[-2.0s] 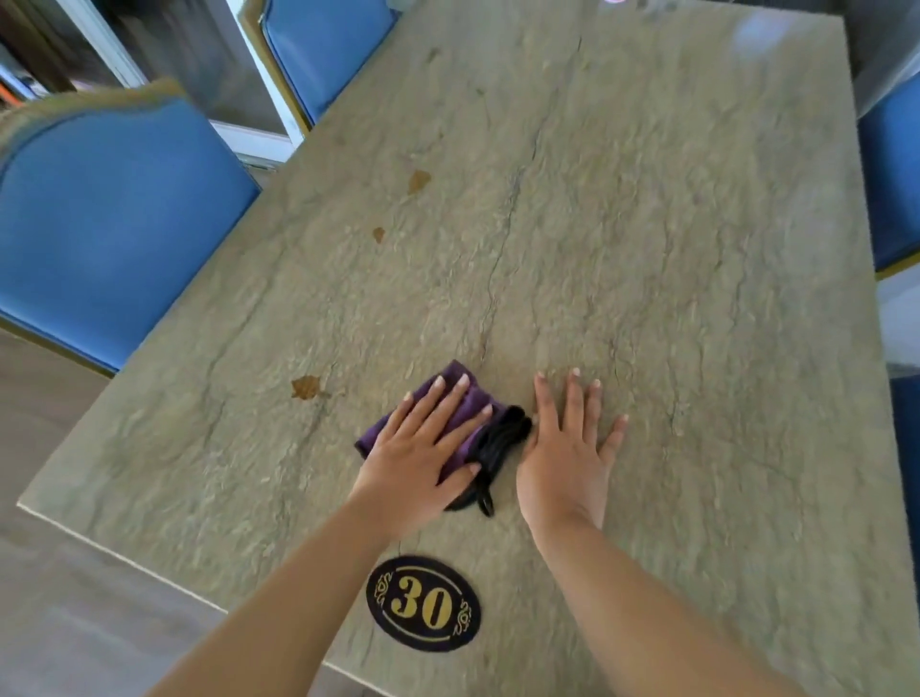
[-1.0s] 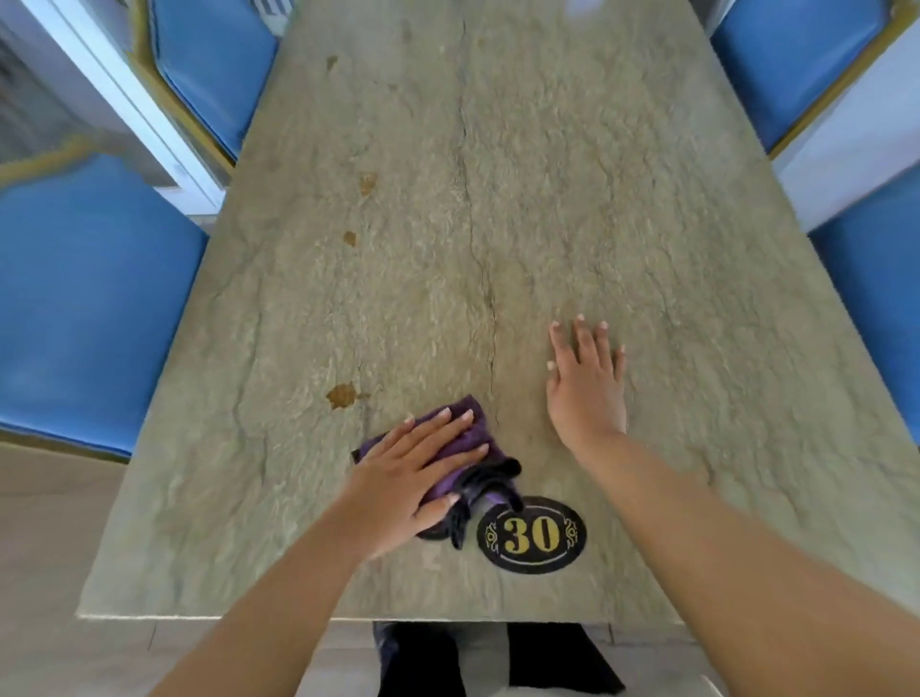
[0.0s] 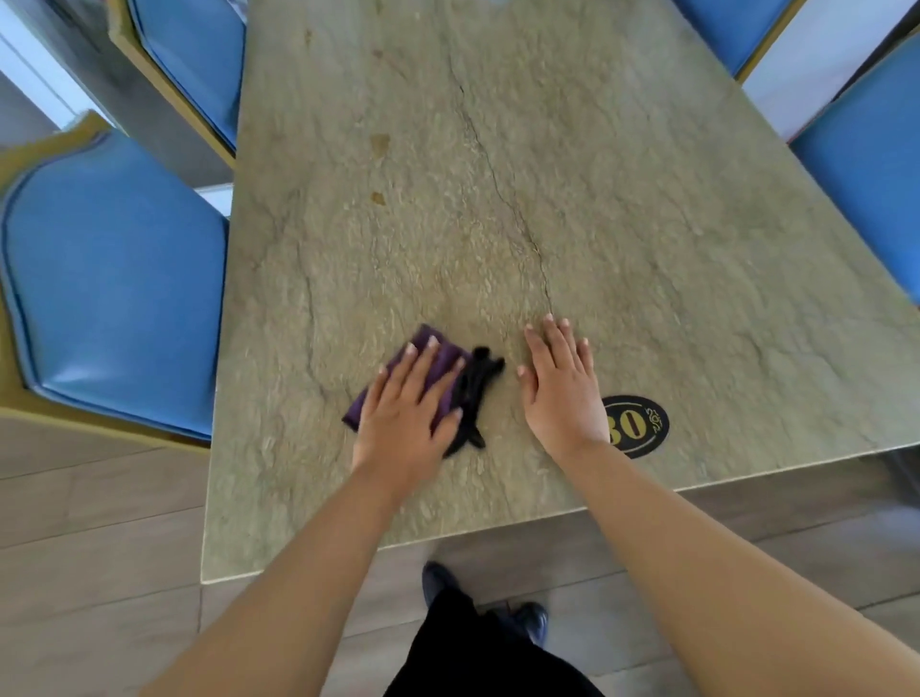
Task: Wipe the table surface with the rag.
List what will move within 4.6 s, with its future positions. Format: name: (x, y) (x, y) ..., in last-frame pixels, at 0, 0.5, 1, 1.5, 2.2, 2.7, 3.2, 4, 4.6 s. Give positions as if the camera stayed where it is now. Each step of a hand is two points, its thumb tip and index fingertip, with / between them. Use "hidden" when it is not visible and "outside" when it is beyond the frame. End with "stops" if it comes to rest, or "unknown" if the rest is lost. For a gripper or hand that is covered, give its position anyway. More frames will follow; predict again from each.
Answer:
purple rag with black trim: (425, 391) (334, 425) (287, 387) (304, 450) (374, 364) (480, 252) (488, 280) (264, 375) (319, 272)
left hand: (456, 410)/(452, 358) (365, 436)/(345, 389) (310, 396)/(307, 347) (308, 490)/(345, 441) (360, 290)/(385, 270) (340, 265)/(350, 235) (336, 248)/(345, 237) (358, 278)/(348, 244) (323, 218)/(338, 207)
right hand: (529, 362)/(535, 324) (478, 413)/(482, 368) (406, 408)/(441, 361) (396, 399)/(436, 359) (339, 361)/(372, 334) (427, 237)/(468, 217) (443, 266)/(477, 245) (227, 367)/(260, 336) (281, 260)/(313, 239)

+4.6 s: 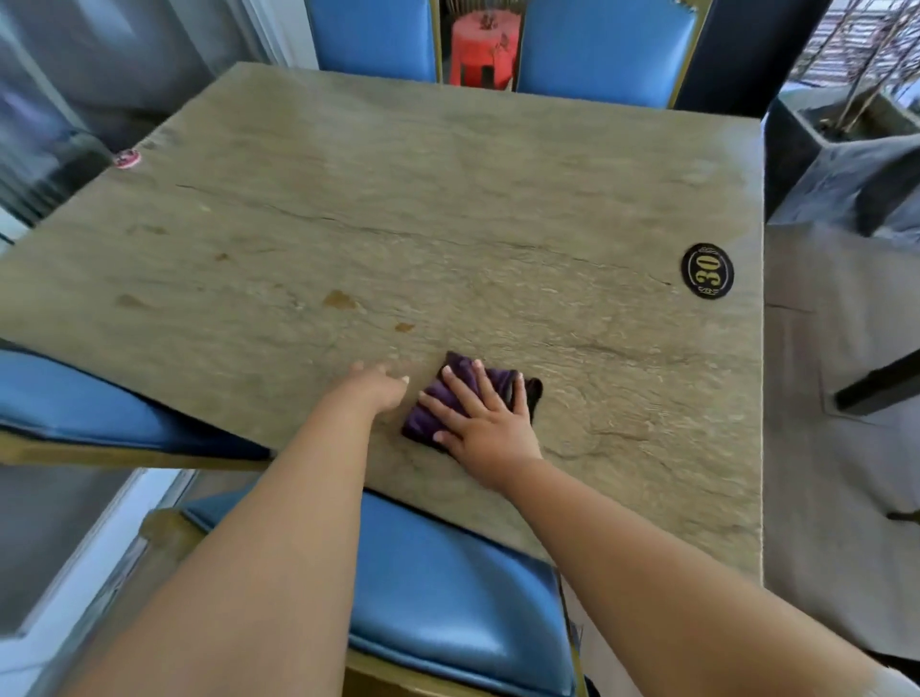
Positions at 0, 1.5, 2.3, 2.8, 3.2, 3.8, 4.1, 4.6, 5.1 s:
purple rag with black trim: (469, 402) (399, 314) (393, 250) (440, 183) (430, 205) (404, 224) (344, 220) (347, 240) (300, 333)
left hand: (405, 376)/(383, 366) (335, 332)/(332, 310) (344, 259)/(353, 240) (341, 254)/(349, 227) (333, 251)/(342, 241) (291, 262)/(302, 244) (290, 267)/(297, 234) (373, 252)/(375, 224) (296, 369)/(329, 348)
right hand: (435, 429)/(424, 394) (368, 326)/(392, 285) (364, 257)/(388, 224) (406, 174)/(439, 159) (409, 218)/(417, 190) (374, 229)/(396, 205) (314, 234)/(326, 205) (397, 289)/(416, 268) (414, 302)/(428, 273)

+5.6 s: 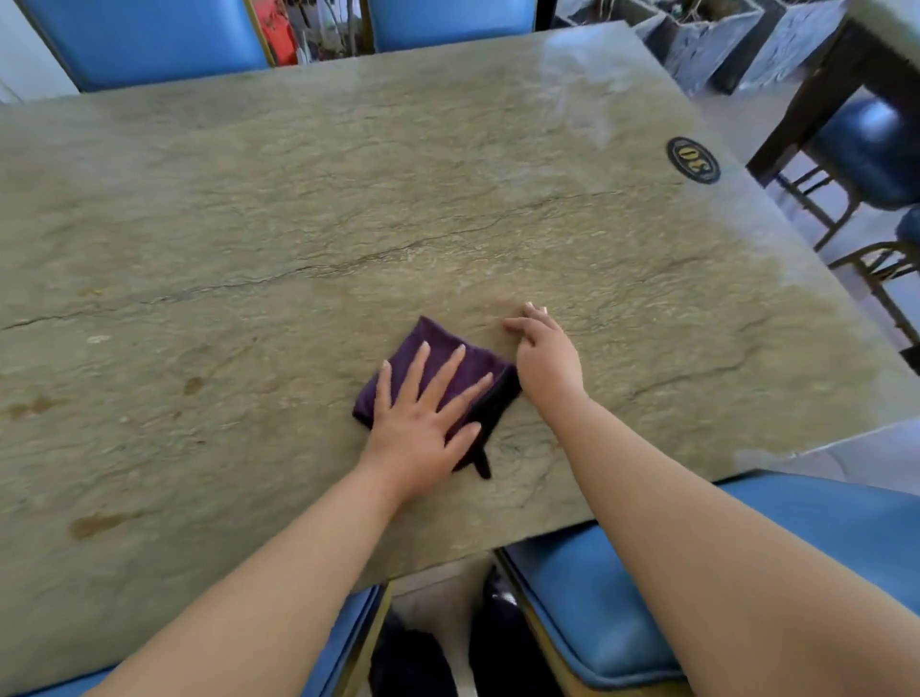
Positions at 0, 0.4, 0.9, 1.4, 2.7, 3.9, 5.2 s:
purple rag with black trim: (434, 394) (410, 363) (449, 495) (284, 496) (190, 395) (117, 369) (61, 280)
left hand: (476, 425)/(487, 375) (452, 381)/(450, 335) (453, 556)/(492, 510) (301, 553)/(335, 493) (208, 426)/(219, 377) outside outside
right hand: (534, 340)/(510, 320) (565, 385)/(539, 333) (529, 381)/(514, 337) (386, 417)/(390, 380) (313, 332)/(320, 293) (87, 403)/(80, 354) (42, 289)/(51, 241)

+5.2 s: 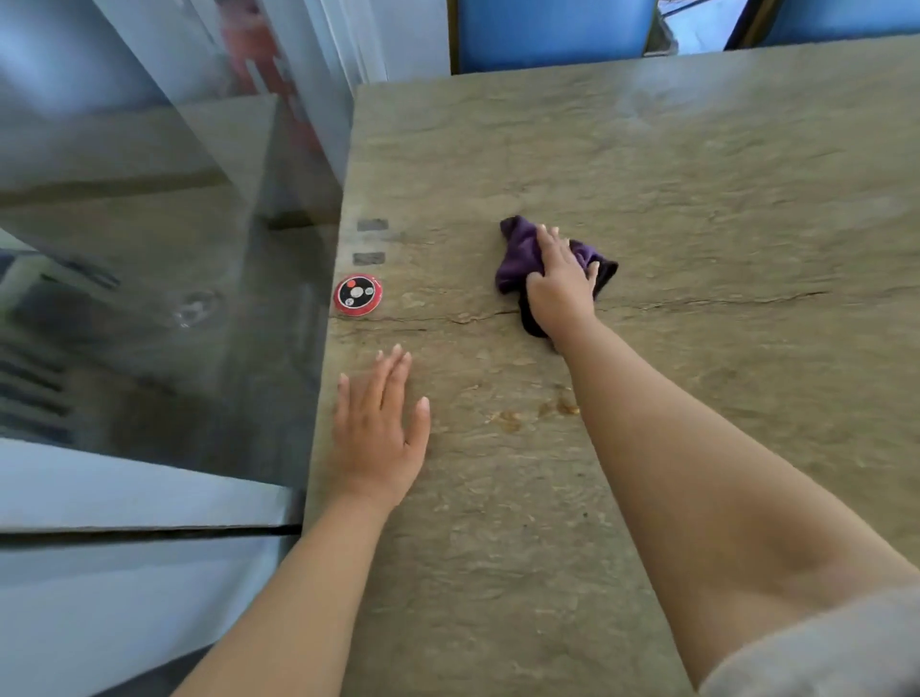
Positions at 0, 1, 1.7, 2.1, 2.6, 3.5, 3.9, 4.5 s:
purple rag with black trim: (549, 270) (436, 257) (431, 385) (374, 408) (428, 448) (379, 421) (402, 512) (469, 694)
left hand: (424, 397)/(410, 352) (423, 406)/(398, 356) (396, 518)/(383, 484) (400, 553)/(376, 517) (380, 589)/(355, 549) (400, 615)/(331, 577) outside/(251, 666) (348, 650)/(317, 611)
right hand: (539, 278)/(541, 228) (430, 288)/(398, 255) (456, 384)/(410, 388) (397, 418)/(349, 422) (438, 455)/(385, 414) (379, 450)/(328, 411) (431, 514)/(366, 484) (503, 675)/outside

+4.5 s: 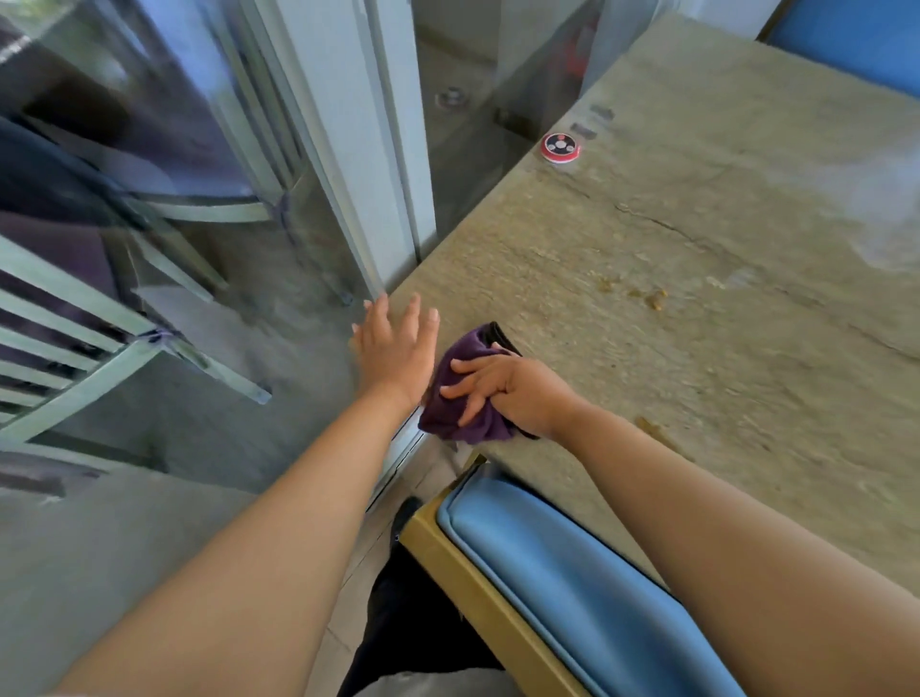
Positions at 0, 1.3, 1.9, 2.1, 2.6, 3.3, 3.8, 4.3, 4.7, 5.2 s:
purple rag with black trim: (471, 385) (514, 327) (549, 301) (572, 246) (664, 276) (709, 303) (660, 370) (618, 360) (811, 551) (839, 483)
left hand: (428, 307)/(416, 290) (540, 354)/(546, 315) (562, 325)/(577, 296) (593, 260)/(594, 232) (648, 288)/(683, 270) (698, 314)/(737, 320) (653, 364)/(693, 383) (627, 366)/(646, 358) (828, 555)/(868, 556) (860, 502)/(887, 483)
right hand: (496, 396)/(459, 414) (695, 358)/(707, 337) (710, 359)/(716, 338) (710, 363)/(720, 338) (756, 394)/(768, 357) (778, 419)/(807, 384) (784, 414)/(809, 383) (784, 414)/(806, 385) (897, 483)/(859, 433) outside

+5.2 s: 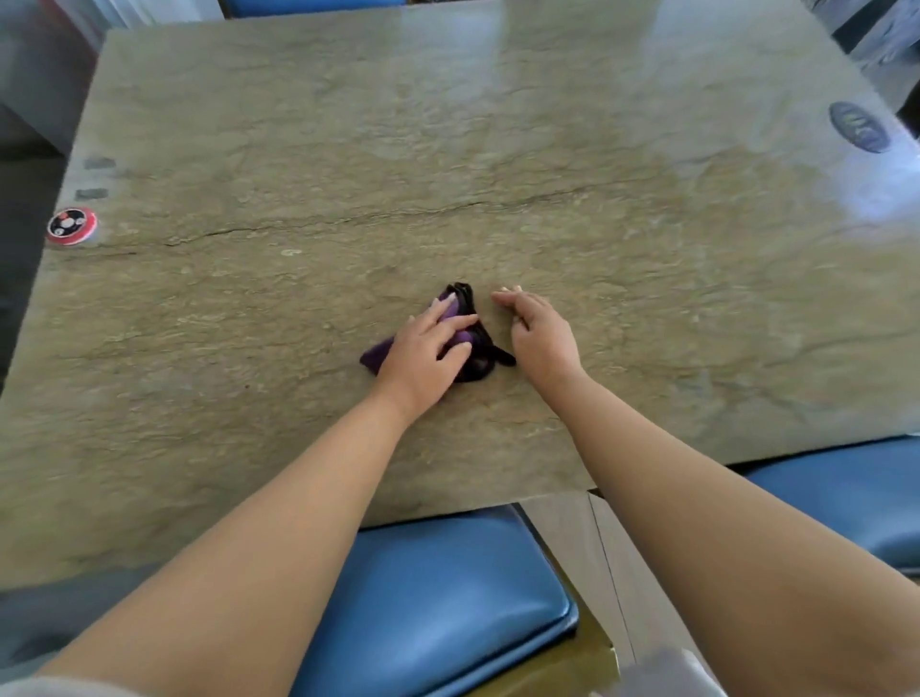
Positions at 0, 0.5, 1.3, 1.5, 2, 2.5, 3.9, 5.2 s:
purple rag with black trim: (448, 339) (435, 326) (255, 463) (312, 510) (486, 429) (466, 473) (622, 519) (545, 454)
left hand: (463, 342)/(473, 314) (256, 365)/(233, 346) (175, 389)/(174, 377) (221, 381)/(183, 375) (367, 344)/(351, 334) (375, 357)/(346, 337) (493, 378)/(460, 336) (457, 362)/(433, 330)
right hand: (524, 324)/(497, 297) (376, 336)/(444, 282) (261, 462)/(206, 468) (321, 499)/(276, 527) (497, 408)/(445, 427) (474, 467)/(432, 483) (631, 492)/(580, 503) (563, 456)/(518, 438)

